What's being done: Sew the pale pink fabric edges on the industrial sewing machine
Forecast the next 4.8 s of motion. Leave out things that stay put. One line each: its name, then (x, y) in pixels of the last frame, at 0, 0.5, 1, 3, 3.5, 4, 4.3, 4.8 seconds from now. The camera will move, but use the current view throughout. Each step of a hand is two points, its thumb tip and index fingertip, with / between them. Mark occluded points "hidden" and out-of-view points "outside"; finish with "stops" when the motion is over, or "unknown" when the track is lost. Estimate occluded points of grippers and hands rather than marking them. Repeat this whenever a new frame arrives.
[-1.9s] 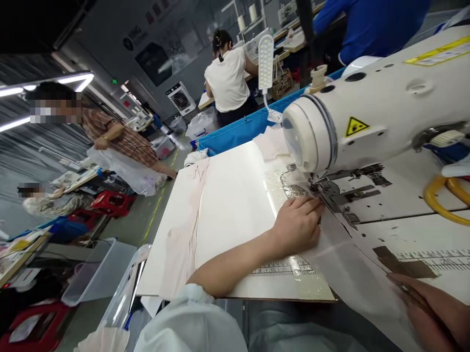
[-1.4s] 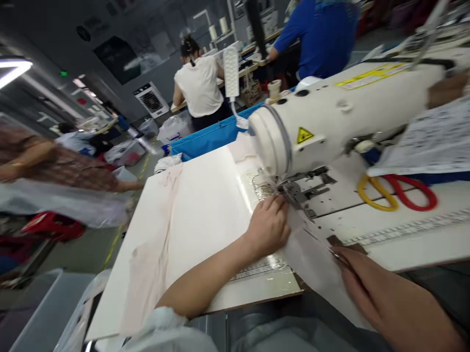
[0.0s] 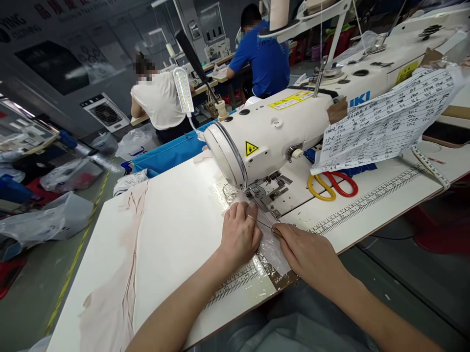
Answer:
pale pink fabric piece: (269, 240) (265, 234) (260, 221) (234, 209) (221, 209) (230, 203) (231, 203) (227, 197)
small brass-handled pointed tool: (276, 232) (281, 238) (310, 231) (320, 288) (315, 305) (309, 324) (307, 324) (317, 322)
left hand: (255, 223)/(257, 206) (252, 222)/(259, 210) (264, 228)/(264, 213) (267, 231)/(262, 215) (267, 232)/(261, 215) (267, 230)/(263, 213) (267, 230)/(263, 214) (266, 227)/(262, 212)
right hand: (287, 236)/(277, 235) (287, 245)/(278, 242) (308, 233)/(299, 231) (308, 285)/(305, 273) unknown

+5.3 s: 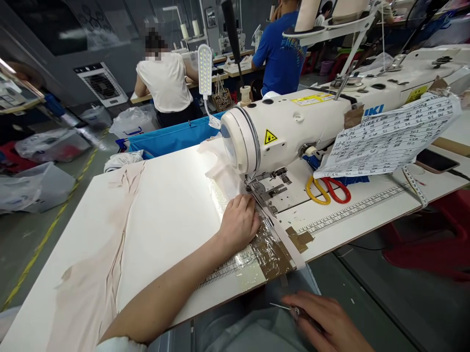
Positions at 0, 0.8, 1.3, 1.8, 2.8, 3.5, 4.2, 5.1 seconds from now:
pale pink elastic strip: (289, 244) (258, 212) (259, 211) (254, 208) (289, 247) (293, 258) (293, 248) (271, 252)
red and yellow scissors: (326, 190) (326, 190) (326, 190) (326, 190) (326, 190) (323, 188) (339, 197) (312, 214)
small brass-handled pointed tool: (300, 313) (267, 229) (264, 226) (253, 219) (308, 203) stops
left hand: (258, 212)/(255, 200) (249, 211)/(254, 205) (248, 211)/(255, 204) (244, 206)/(253, 200) (240, 202)/(245, 193) (293, 330)/(310, 322) (279, 241)/(282, 244) (254, 213)/(263, 211)
right hand: (301, 312)/(281, 304) (259, 225)/(253, 218) (260, 223)/(255, 219) (256, 222)/(253, 216) (315, 204)/(304, 195) (329, 190)/(341, 186) (339, 202)/(347, 201) (311, 216)/(320, 210)

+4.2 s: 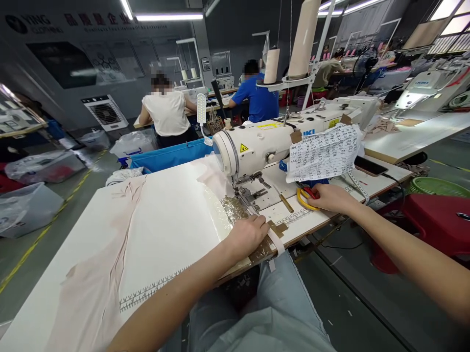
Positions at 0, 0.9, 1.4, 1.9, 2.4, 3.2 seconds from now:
pale pink elastic strip: (275, 240) (254, 237) (245, 230) (242, 229) (262, 236) (293, 297)
red and yellow scissors: (306, 196) (285, 208) (271, 204) (260, 197) (260, 198) (310, 192)
left hand: (261, 230)/(264, 233) (239, 203)/(246, 202) (223, 195)/(226, 194) (229, 198)/(231, 198) (256, 231)/(268, 229) (283, 284)/(296, 283)
right hand: (307, 200)/(313, 200) (285, 209)/(292, 206) (271, 205)/(277, 196) (265, 198)/(267, 192) (266, 197)/(265, 193) (307, 211)/(301, 212)

